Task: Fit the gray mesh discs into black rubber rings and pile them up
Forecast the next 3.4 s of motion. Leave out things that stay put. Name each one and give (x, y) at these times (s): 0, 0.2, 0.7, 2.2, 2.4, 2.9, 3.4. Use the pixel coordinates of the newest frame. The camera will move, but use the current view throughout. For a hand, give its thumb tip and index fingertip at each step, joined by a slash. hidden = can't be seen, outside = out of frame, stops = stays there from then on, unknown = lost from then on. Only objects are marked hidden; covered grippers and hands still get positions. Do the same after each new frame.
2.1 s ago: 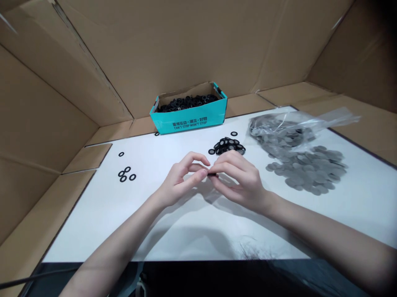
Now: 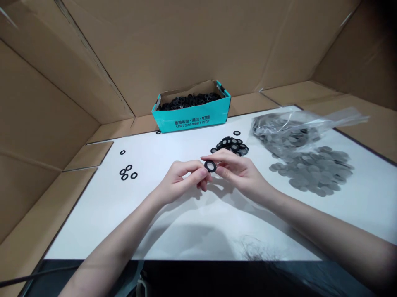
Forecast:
black rubber ring with gray mesh disc: (210, 166) (210, 167) (207, 170) (208, 174) (208, 174) (209, 171) (206, 170)
left hand: (209, 171)/(210, 184) (209, 171)/(211, 184) (209, 170)/(202, 182) (220, 186)/(209, 173) (221, 187)/(205, 174) (211, 174)/(204, 174) (208, 174)/(204, 179)
right hand: (213, 167)/(200, 161) (213, 168)/(199, 162) (215, 168)/(211, 168) (209, 164)/(214, 184) (207, 166)/(209, 180) (209, 169)/(210, 177) (211, 171)/(215, 179)

